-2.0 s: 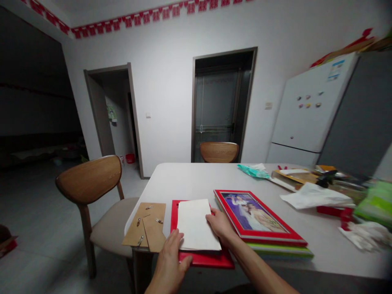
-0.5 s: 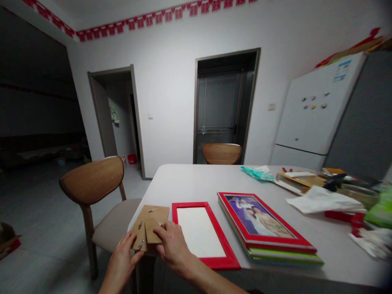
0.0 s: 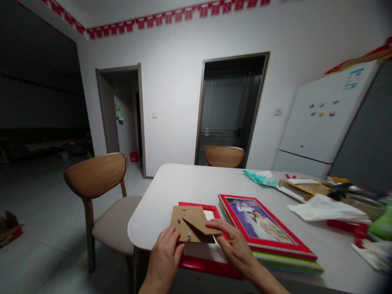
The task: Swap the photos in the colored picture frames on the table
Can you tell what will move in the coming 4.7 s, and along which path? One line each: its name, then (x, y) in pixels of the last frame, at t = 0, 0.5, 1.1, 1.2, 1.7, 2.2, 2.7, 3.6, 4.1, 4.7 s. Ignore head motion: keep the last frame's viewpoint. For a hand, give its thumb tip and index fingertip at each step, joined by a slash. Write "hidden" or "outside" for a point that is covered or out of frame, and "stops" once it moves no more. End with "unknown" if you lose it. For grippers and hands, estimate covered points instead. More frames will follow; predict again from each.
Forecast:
red picture frame: (203, 237) (201, 231) (193, 226) (193, 227) (193, 224) (193, 227) (192, 227) (194, 230) (195, 232) (193, 233)
brown frame backing board: (192, 225) (201, 230) (193, 225) (192, 226) (193, 224) (192, 226) (192, 227) (194, 229) stops
left hand: (178, 243)/(181, 232) (194, 264)/(194, 245) (181, 260)/(186, 244) (182, 259)/(186, 242) (186, 255)/(186, 241) (185, 258)/(183, 239) (184, 259)/(180, 238) (185, 262)/(182, 240) (185, 264)/(182, 241) (185, 268)/(184, 242)
right hand: (217, 234)/(205, 225) (220, 254)/(211, 234) (207, 249)/(204, 232) (206, 244)/(203, 232) (195, 257)/(192, 251) (202, 237)/(196, 232) (205, 225)/(202, 226) (208, 225)/(205, 225) (212, 227)/(208, 229) (180, 226)/(179, 232)

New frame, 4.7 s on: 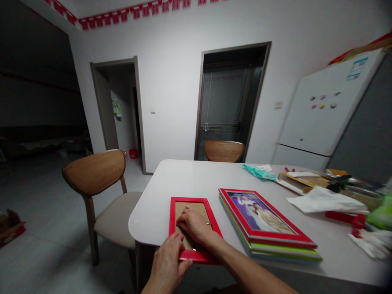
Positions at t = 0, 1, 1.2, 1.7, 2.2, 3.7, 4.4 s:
red picture frame: (194, 229) (192, 232) (193, 231) (194, 230) (222, 200) (197, 186) (208, 182)
photo of couple in red dress and dark suit: hidden hidden hidden hidden (225, 197) (197, 184) (207, 182)
stack of colored picture frames: (263, 220) (263, 220) (263, 220) (263, 220) (263, 220) (197, 204) (199, 182)
left hand: (186, 262)/(185, 237) (187, 268)/(187, 245) (186, 268)/(185, 246) (193, 268)/(198, 245) (230, 220)/(213, 203) (181, 208)/(177, 193) (217, 192)/(196, 164)
right hand: (181, 222)/(180, 228) (186, 206)/(187, 208) (186, 203)/(190, 206) (210, 202)/(206, 199) (243, 204)/(236, 194) (211, 189)/(208, 188) (215, 193)/(215, 162)

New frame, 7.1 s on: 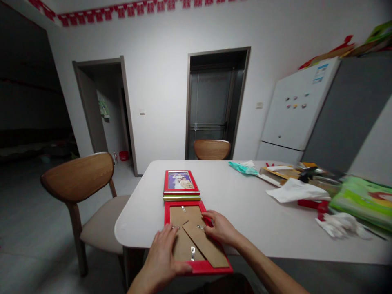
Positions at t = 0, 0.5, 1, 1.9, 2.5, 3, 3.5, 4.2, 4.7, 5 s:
red picture frame: (192, 234) (190, 231) (189, 231) (189, 230) (190, 231) (191, 234) (192, 234) (191, 234) (204, 228) (204, 225)
photo of couple in red dress and dark suit: hidden hidden hidden hidden hidden hidden (189, 227) (190, 232) (199, 224) (188, 209)
brown frame backing board: (192, 233) (190, 230) (189, 228) (189, 229) (189, 230) (188, 225) (145, 221) (140, 230) stops
left hand: (190, 272)/(180, 229) (176, 245)/(170, 219) (173, 240)/(171, 220) (173, 240)/(172, 220) (173, 239)/(170, 220) (177, 234)/(171, 218) (135, 221)/(137, 223) (193, 270)/(186, 239) (203, 256)/(190, 224) (191, 232)/(192, 212)
right hand: (207, 226)/(199, 216) (204, 219)/(199, 217) (174, 220)/(173, 220) (187, 218)/(183, 215) (188, 216)/(186, 207) (195, 228)/(190, 218) (204, 220)/(203, 212) (201, 224)/(196, 217) (212, 211)/(209, 201) (208, 204)/(211, 192)

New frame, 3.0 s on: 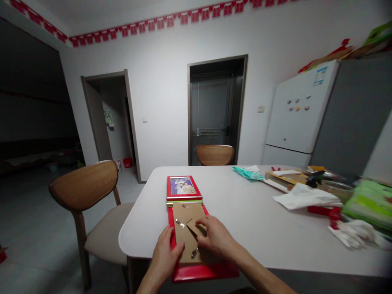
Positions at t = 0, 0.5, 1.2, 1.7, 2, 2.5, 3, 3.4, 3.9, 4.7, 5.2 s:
red picture frame: (196, 243) (197, 243) (195, 243) (208, 237) (209, 234) (214, 240) (213, 239) (213, 240) (214, 243) (210, 241) (209, 241)
photo of couple in red dress and dark suit: hidden (194, 235) (194, 241) (204, 232) (191, 216) (181, 236) (185, 237) (183, 235) (186, 219) (208, 234) (207, 234)
brown frame backing board: (192, 233) (149, 230) (144, 239) stops
left hand: (181, 243)/(175, 226) (139, 229)/(141, 231) (199, 281)/(191, 248) (208, 266)/(194, 233) (195, 240)/(196, 219) (165, 252)/(163, 237) (178, 272)/(179, 245) (176, 255)/(187, 239) (173, 225)/(174, 216) (200, 286)/(199, 248) (199, 285)/(199, 254)
right hand: (200, 236)/(194, 226) (208, 228)/(207, 220) (206, 232)/(201, 225) (216, 219)/(213, 208) (212, 212)/(214, 199) (229, 228)/(225, 220) (228, 226)/(225, 222) (227, 226)/(225, 222) (201, 226)/(196, 229) (217, 221)/(207, 215) (214, 219)/(207, 217)

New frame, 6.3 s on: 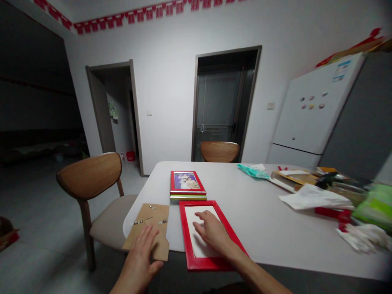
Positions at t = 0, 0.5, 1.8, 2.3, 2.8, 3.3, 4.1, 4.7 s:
red picture frame: (207, 232) (207, 232) (201, 232) (201, 233) (201, 233) (199, 233) stops
brown frame backing board: (148, 229) (158, 225) (201, 230) stops
left hand: (155, 264)/(159, 233) (149, 244)/(149, 230) (200, 275)/(196, 255) (200, 273)/(195, 253) (199, 274)/(195, 255) (197, 276)/(195, 253) (198, 280)/(194, 258) (198, 279)/(194, 254)
right hand: (196, 223)/(194, 215) (168, 239)/(165, 223) (208, 258)/(203, 259) (209, 274)/(202, 258) (213, 228)/(213, 233) unknown

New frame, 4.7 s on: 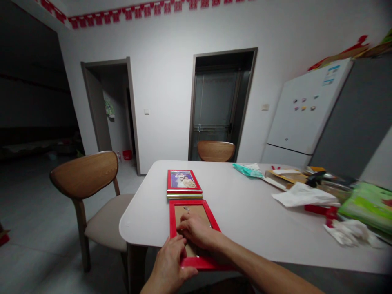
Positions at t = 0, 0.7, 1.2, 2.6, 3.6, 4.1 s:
red picture frame: (195, 232) (196, 235) (196, 234) (199, 228) (220, 230) (250, 223)
photo of couple in red dress and dark suit: hidden hidden hidden (199, 225) (220, 228) (247, 220)
left hand: (193, 274)/(190, 250) (194, 278)/(191, 246) (195, 282)/(191, 249) (174, 228)/(165, 214) (213, 273)/(208, 234) (185, 238)/(183, 218)
right hand: (182, 231)/(182, 237) (180, 228)/(177, 228) (187, 208)/(188, 211) (214, 217)/(214, 206) (241, 233)/(233, 225) (244, 213)/(239, 206)

